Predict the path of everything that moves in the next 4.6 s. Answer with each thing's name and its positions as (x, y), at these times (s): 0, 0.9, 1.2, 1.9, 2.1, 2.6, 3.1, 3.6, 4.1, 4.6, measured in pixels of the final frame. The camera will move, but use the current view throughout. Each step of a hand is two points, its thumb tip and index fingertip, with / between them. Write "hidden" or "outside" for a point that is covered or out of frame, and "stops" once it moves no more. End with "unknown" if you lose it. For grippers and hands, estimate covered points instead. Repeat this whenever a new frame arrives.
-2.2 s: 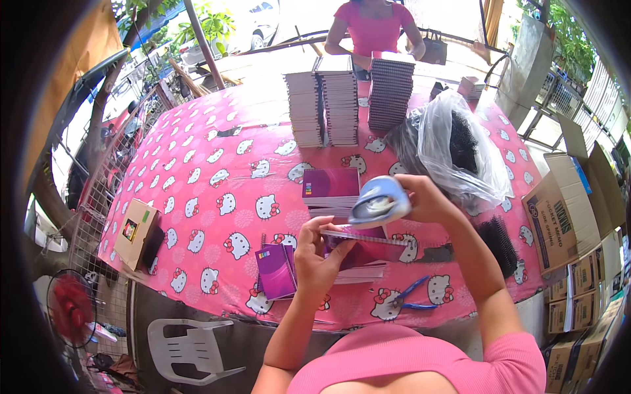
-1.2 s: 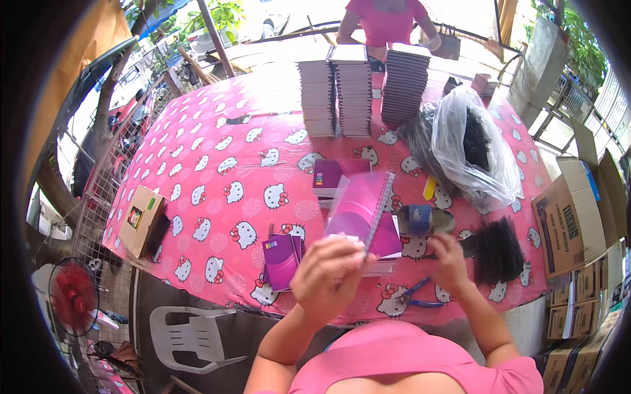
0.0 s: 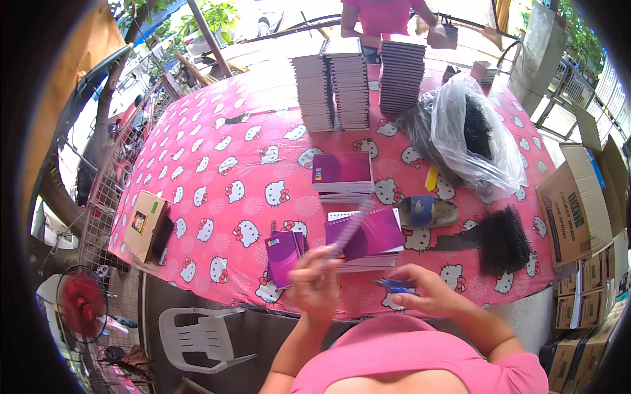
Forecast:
blue slide sandal: (427, 212) (427, 212) (427, 212) (427, 212) (427, 212) (427, 212) (427, 212) (427, 212) (479, 194) (394, 200)
blue-handled pliers: (396, 287) (422, 293) stops
purple notebook: (342, 239) (281, 263) stops
purple notebook: (373, 232) (369, 230) (361, 232) (364, 227) (361, 228) (360, 231) (363, 231) (358, 235) (370, 233) (371, 237)
black spiral coil: hidden hidden hidden (490, 226) (453, 224) (431, 231) (429, 232) (431, 237) (450, 233) (414, 237)
left hand: (334, 259)/(317, 271) (358, 244)/(339, 213) (346, 239)/(331, 210) (380, 230)/(378, 221) (380, 233)/(376, 222) (382, 235)/(374, 224) (373, 239)/(374, 225) (376, 241)/(373, 227) (393, 237)/(377, 218) (365, 234)/(344, 212)
right hand: (394, 297)/(391, 277) (379, 231)/(389, 215) (368, 239)/(381, 224) (476, 225)/(475, 222) (431, 231)/(427, 216) (404, 238)/(400, 227) (392, 236)/(398, 223) (404, 224)/(404, 217) (437, 212)/(428, 186) (411, 208)/(402, 187)

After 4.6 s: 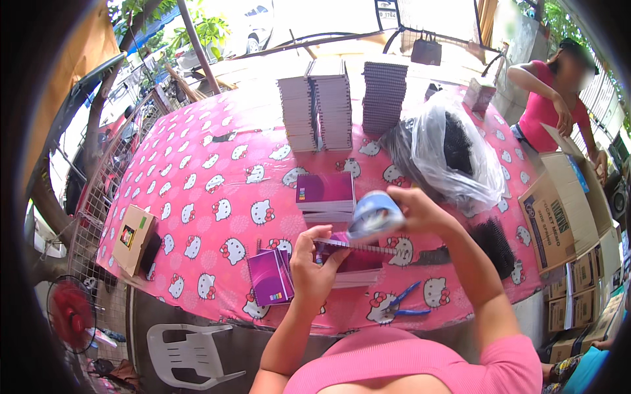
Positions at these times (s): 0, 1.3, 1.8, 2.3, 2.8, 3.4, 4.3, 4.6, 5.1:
blue slide sandal: (375, 218) (411, 224) stops
blue-handled pliers: (402, 305) (394, 289) (381, 293) (406, 304) stops
purple notebook: (353, 253) (341, 249) (332, 245) (273, 284) (266, 275) stops
purple notebook: hidden (363, 254) (363, 254) (342, 254) (343, 251) stops
black spiral coil: (394, 252) (360, 253) (345, 244) hidden hidden hidden hidden hidden hidden
black spiral coil: hidden hidden hidden hidden hidden (488, 240) (414, 239) (411, 250) (410, 244)
left hand: (347, 250)/(327, 230) (356, 277)/(349, 271) (330, 268)/(327, 264) (285, 259)/(273, 239) (337, 261)/(322, 227) (369, 251)/(367, 244) (369, 255)/(363, 245) stops
right hand: (392, 225)/(383, 206) (392, 302)/(394, 273) (379, 302)/(376, 288) (373, 256)/(379, 244) (364, 259)/(369, 249) (483, 241)/(490, 236) (401, 244)/(393, 233) (389, 253)/(387, 244) (386, 258)/(387, 242)

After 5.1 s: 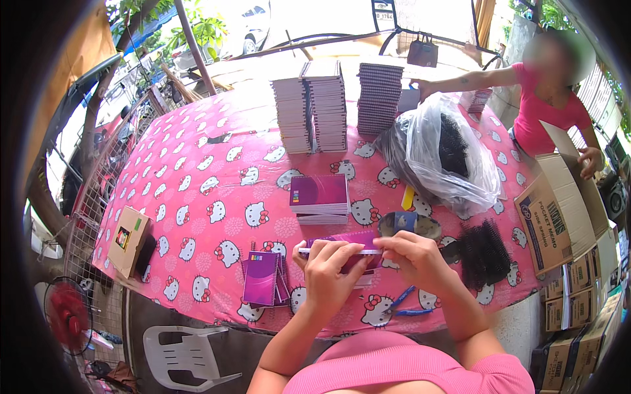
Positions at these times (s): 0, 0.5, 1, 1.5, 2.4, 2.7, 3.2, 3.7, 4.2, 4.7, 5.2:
blue slide sandal: (409, 226) (409, 226) (409, 226) (446, 197) (381, 203) (406, 237) stops
blue-handled pliers: (402, 306) (402, 306) (402, 306) (402, 306) (402, 306) (402, 306) (374, 292) (386, 306) (400, 306) stops
purple notebook: (340, 253) (339, 254) (337, 256) (356, 255) (355, 255) (337, 240) (340, 250) (266, 260) (256, 270) (257, 276) (257, 276)
purple notebook: hidden hidden hidden hidden hidden (368, 254) (368, 254) (368, 254) (366, 247) (340, 250) (342, 248)
black spiral coil: (404, 247) (402, 252) (398, 253) (410, 253) (364, 240) (354, 241) (358, 251) hidden hidden hidden hidden
left hand: (363, 261)/(359, 248) (363, 260)/(358, 250) (362, 261)/(358, 249) (375, 254)/(363, 233) (329, 257)/(322, 240) (348, 273)/(342, 267) (349, 283)/(346, 274) (242, 281)/(242, 287) (260, 267)/(231, 255) (356, 255)/(354, 244) (363, 253)/(357, 242)
right hand: (380, 262)/(381, 246) (375, 261)/(381, 244) (373, 257)/(374, 251) (424, 215)/(430, 194) (405, 213)/(405, 191) (405, 296)/(407, 264) (370, 301)/(375, 276) (386, 316)/(389, 296) (381, 242)/(393, 223) (366, 262)/(374, 248) (473, 239)/(474, 231)

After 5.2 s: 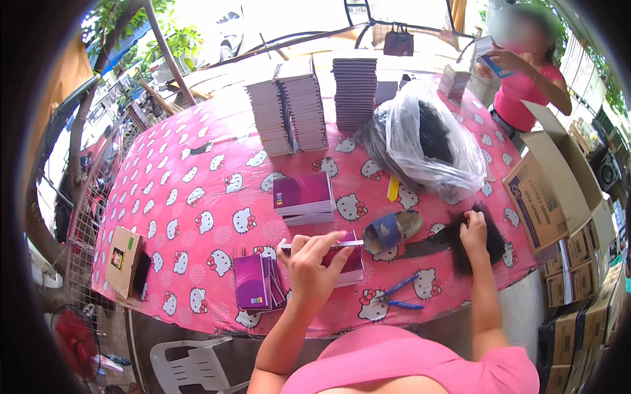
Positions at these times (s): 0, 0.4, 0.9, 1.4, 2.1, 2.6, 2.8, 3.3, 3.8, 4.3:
blue slide sandal: (391, 230) (391, 230) (391, 230) (391, 230) (388, 224) (402, 217) (389, 216) (334, 214) (381, 215) (387, 228)
blue-handled pliers: (397, 296) (397, 296) (397, 296) (397, 296) (397, 296) (397, 296) (397, 296) (397, 296) (397, 296) (382, 288)
purple notebook: (323, 246) (321, 248) (319, 248) (317, 251) (323, 253) (324, 257) (326, 259) (333, 257) (326, 270) (310, 257)
black spiral coil: (467, 219) (389, 242) (385, 240) (385, 244) (397, 244) (380, 249) (365, 248) (348, 242) (344, 255) (332, 257)
left hand: (349, 249)/(341, 239) (346, 251)/(341, 240) (347, 250)/(340, 237) (345, 252)/(335, 238) (349, 250)/(337, 235) (352, 255)/(337, 239) (336, 253)/(317, 238) (311, 256)/(300, 239) (320, 262)/(307, 252) (337, 279)/(326, 279)
right hand: (463, 223)/(463, 215) (374, 246)/(368, 233) (366, 248)/(361, 236) (351, 255)/(358, 240) (404, 235)/(404, 212) (381, 226)/(374, 206) (372, 227)/(366, 208) (361, 213)/(351, 195) (401, 229)/(404, 209) (382, 301)/(380, 276)

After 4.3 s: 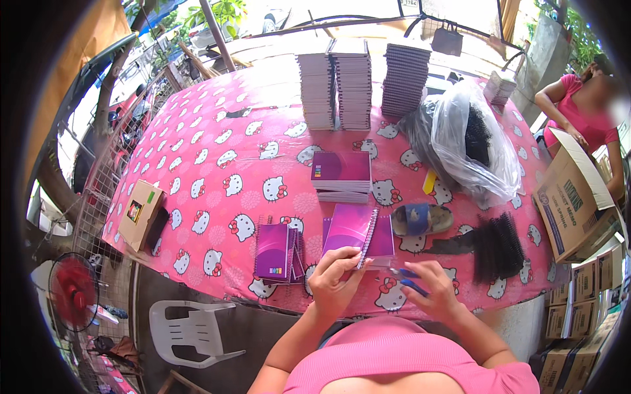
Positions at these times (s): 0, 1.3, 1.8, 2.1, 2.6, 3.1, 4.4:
purple notebook: (351, 231) (285, 258) (280, 258) (275, 253) stops
purple notebook: (382, 237) (382, 237) (382, 237) (382, 237) (364, 231) (365, 225) (363, 231)
black spiral coil: hidden hidden hidden hidden hidden (494, 242) (429, 235)
left hand: (368, 260)/(358, 259) (295, 226)/(288, 210) (294, 226)/(288, 216) (312, 212)/(305, 195) (374, 215)/(371, 208) (383, 231)/(382, 217) (389, 238)/(377, 230)

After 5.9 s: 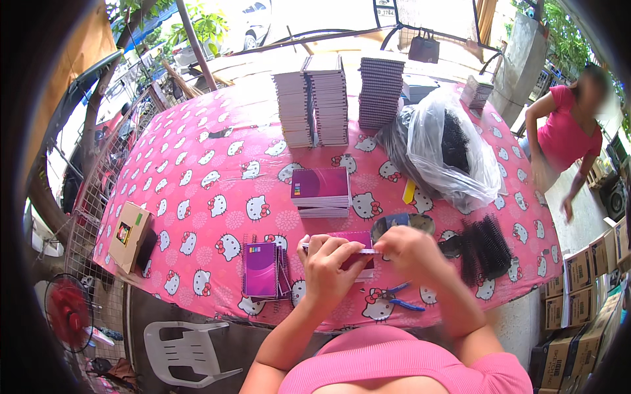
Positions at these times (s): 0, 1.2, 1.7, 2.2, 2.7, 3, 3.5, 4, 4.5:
blue slide sandal: (402, 225) (393, 211) (393, 212) (400, 222) stops
blue-handled pliers: (397, 297) (397, 297) (397, 297) (400, 284) (362, 279) (382, 286) (421, 274) stops
purple notebook: (341, 251) (355, 250) (360, 242) (335, 244) (333, 244) (304, 250) (260, 262) stops
purple notebook: hidden hidden hidden (363, 253) (363, 253) (363, 253) (344, 249) (342, 241) (345, 241)
black spiral coil: (402, 251) (372, 240) (363, 235) (354, 245) (355, 246) hidden hidden hidden hidden
left hand: (363, 256)/(357, 246) (330, 247)/(320, 229) (337, 248)/(329, 236) (348, 269)/(340, 264) (345, 271)/(342, 265) (282, 266)/(275, 272) (262, 256)/(244, 252) (355, 251)/(350, 229) (365, 247)/(361, 239)
right hand: (383, 241)/(387, 235) (385, 218)/(378, 200) (413, 233)/(415, 212) (396, 299)/(401, 274) (372, 292)/(370, 277) (382, 300)/(384, 279) (360, 248)/(378, 227) (355, 256)/(365, 240) (466, 236)/(469, 234)

